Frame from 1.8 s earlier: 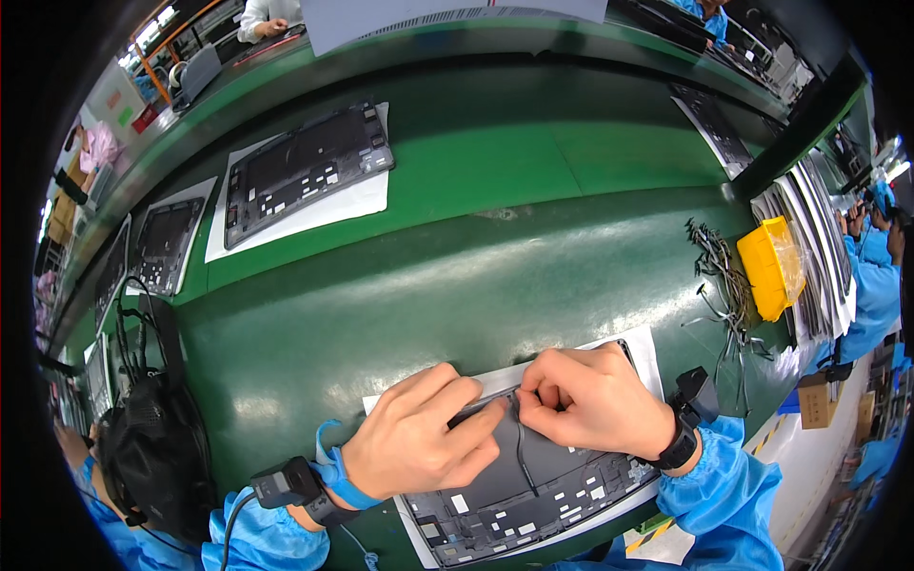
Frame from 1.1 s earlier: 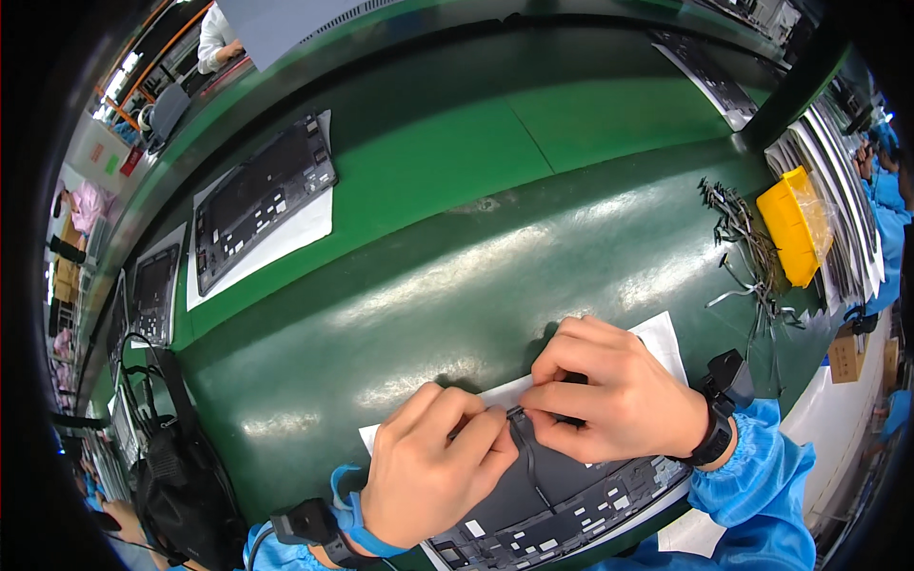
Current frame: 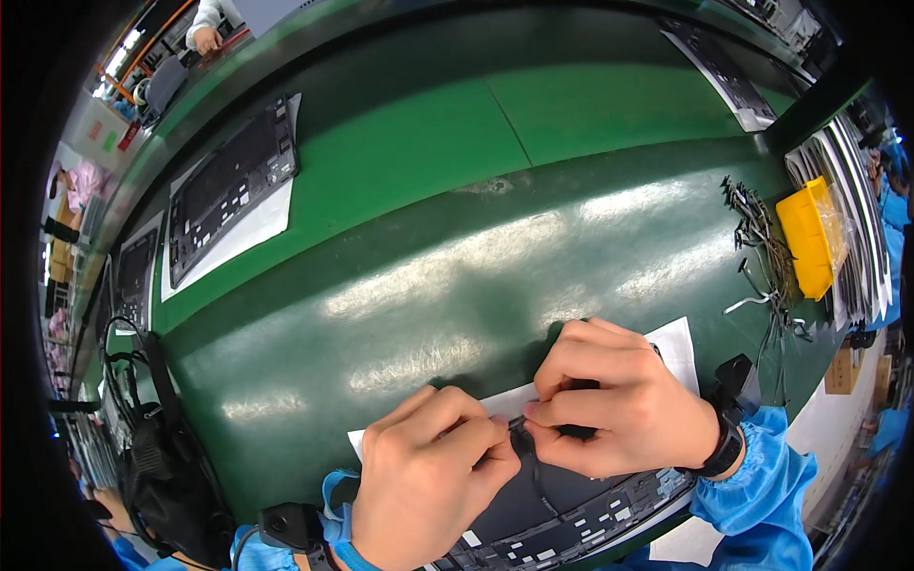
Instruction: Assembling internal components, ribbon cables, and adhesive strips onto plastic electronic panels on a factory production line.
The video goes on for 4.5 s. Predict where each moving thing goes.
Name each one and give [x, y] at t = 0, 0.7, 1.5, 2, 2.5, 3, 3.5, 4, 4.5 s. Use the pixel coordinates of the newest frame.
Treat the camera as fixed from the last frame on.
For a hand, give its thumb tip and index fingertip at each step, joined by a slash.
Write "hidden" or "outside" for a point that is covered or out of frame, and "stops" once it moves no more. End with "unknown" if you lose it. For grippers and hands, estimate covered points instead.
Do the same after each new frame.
black plastic panel on white sheet: [543, 488] [559, 476] [581, 447] [555, 346] [519, 124] [537, 80] [476, 88] stops
black plastic panel on white sheet: [721, 74] [721, 74] [721, 74] [721, 74] [721, 74] [721, 74] [721, 74] [713, 88] [676, 78]
black ribbon cable: [536, 468] [550, 454] [578, 442] hidden hidden hidden hidden hidden hidden
left hand: [495, 442]/[495, 434] [511, 427]/[521, 424] [481, 425]/[477, 389] [509, 310]/[494, 298] [462, 79]/[454, 72] [505, 28]/[507, 30] [689, 84]/[674, 89] [681, 79]/[656, 74] [656, 60]/[635, 54]
right hand: [544, 429]/[561, 421] [560, 403]/[584, 404] [647, 336]/[651, 345] unknown

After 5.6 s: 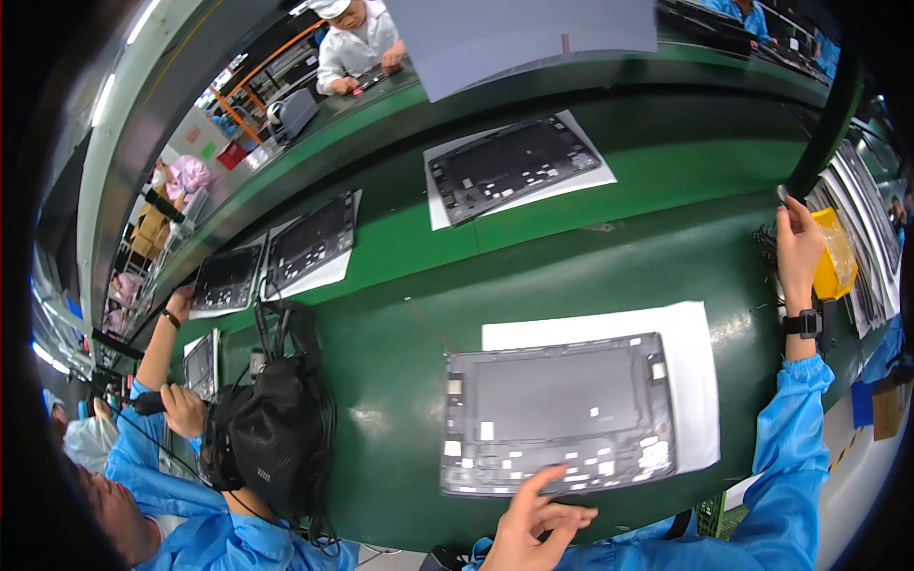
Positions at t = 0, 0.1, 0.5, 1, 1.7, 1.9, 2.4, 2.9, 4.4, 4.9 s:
black plastic panel on white sheet: [557, 414] [579, 410] [597, 410] [637, 412] [666, 441] stops
black ribbon cable: hidden hidden [780, 243] [764, 246] [654, 351] [661, 352] [672, 378] [662, 371] [689, 355] [694, 350]
left hand: [571, 520]/[558, 479] [570, 519]/[580, 502] [570, 360]/[575, 338] [621, 347]/[599, 334] [644, 362]/[647, 351] [647, 362]/[652, 348] [640, 355]/[650, 339] [623, 361]/[641, 338] [650, 355]/[673, 330] [670, 331]/[676, 318]
right hand: [781, 209]/[786, 197] [785, 212]/[788, 202] [792, 219]/[791, 213] [764, 252]/[761, 246] [662, 353]/[662, 338] [666, 353]/[665, 335] [674, 348]/[675, 341] [676, 336]/[683, 330] [689, 325]/[703, 318] [693, 321]/[712, 312]

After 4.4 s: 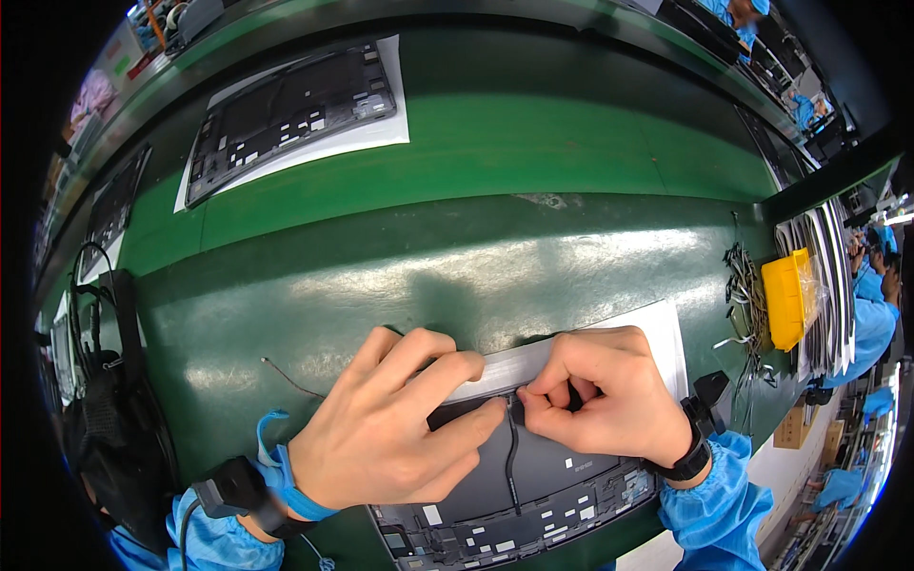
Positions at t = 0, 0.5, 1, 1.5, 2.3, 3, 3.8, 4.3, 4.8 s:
black ribbon cable: [511, 454] [523, 450] [531, 446] [552, 438] [568, 426] [593, 417] [609, 405] [623, 400] [642, 394]
left hand: [444, 437]/[488, 410] [489, 402]/[500, 390] [495, 400]/[501, 396] [517, 397]/[515, 389] [533, 385]/[543, 374] [551, 380]/[566, 367] [571, 371]/[586, 360] [582, 367]/[596, 358] [588, 362]/[613, 349]
right hand: [526, 396]/[551, 397] [533, 392]/[571, 392] [545, 392]/[579, 387] [569, 374]/[589, 362] [580, 377]/[593, 368] [597, 369]/[613, 361] [608, 367]/[622, 353] [620, 360]/[643, 354] [643, 336]/[651, 327]

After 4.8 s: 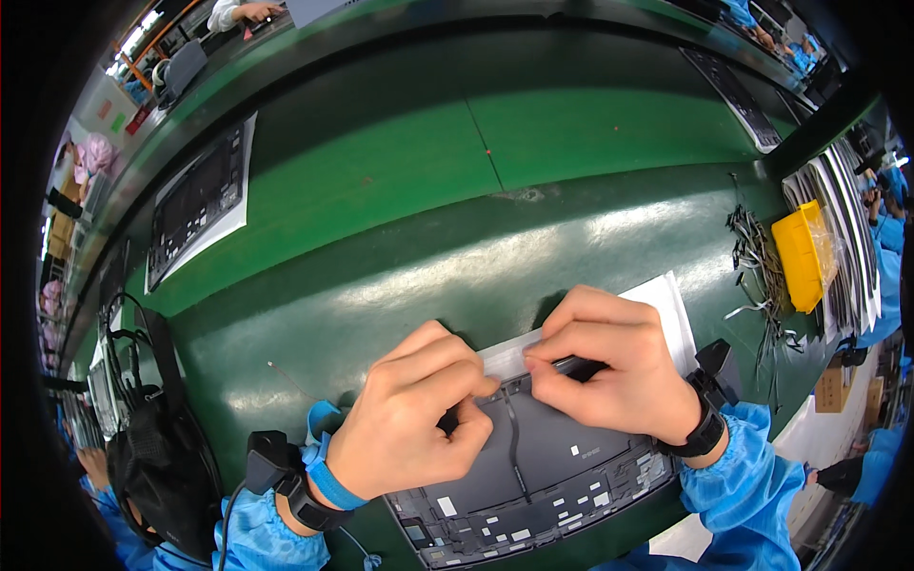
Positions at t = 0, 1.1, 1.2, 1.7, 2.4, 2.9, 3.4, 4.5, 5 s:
black plastic panel on white sheet: [526, 460] [562, 424] [576, 432] [628, 335] hidden hidden [522, 80] stops
black plastic panel on white sheet: [731, 97] [731, 97] [731, 97] [731, 97] [731, 97] [731, 97] [731, 97] [721, 97] [601, 163]
left hand: [459, 402]/[483, 391] [483, 382]/[481, 382] [475, 381]/[477, 373] [444, 314]/[427, 313] [451, 47]/[440, 46] [444, 21]/[436, 1] [677, 96]/[649, 96] [602, 103]/[601, 73] [431, 275]/[435, 266]
right hand: [536, 369]/[539, 362] [600, 296]/[606, 291] [584, 302]/[591, 299] [563, 271]/[568, 273] [556, 191]/[562, 189] [556, 224]/[572, 215] [643, 221]/[652, 232] [736, 194]/[738, 205] [765, 188]/[767, 188]

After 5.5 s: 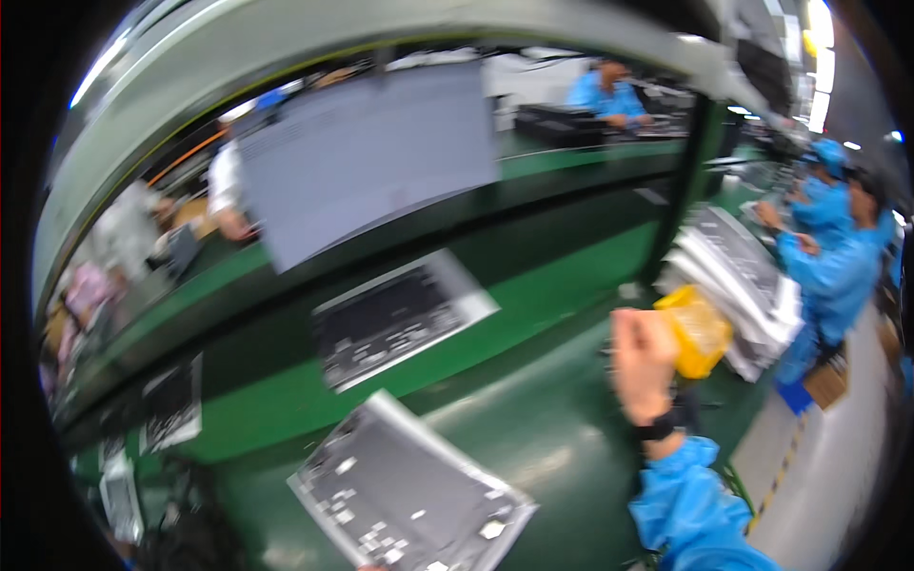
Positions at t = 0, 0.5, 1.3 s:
black plastic panel on white sheet: [411, 492] [459, 494] [529, 525]
black ribbon cable: hidden [593, 319] [518, 485]
left hand: outside/[386, 568] outside/[502, 549] [459, 508]/[454, 516]
right hand: [621, 318]/[623, 320] [595, 332]/[596, 331] [506, 479]/[501, 476]

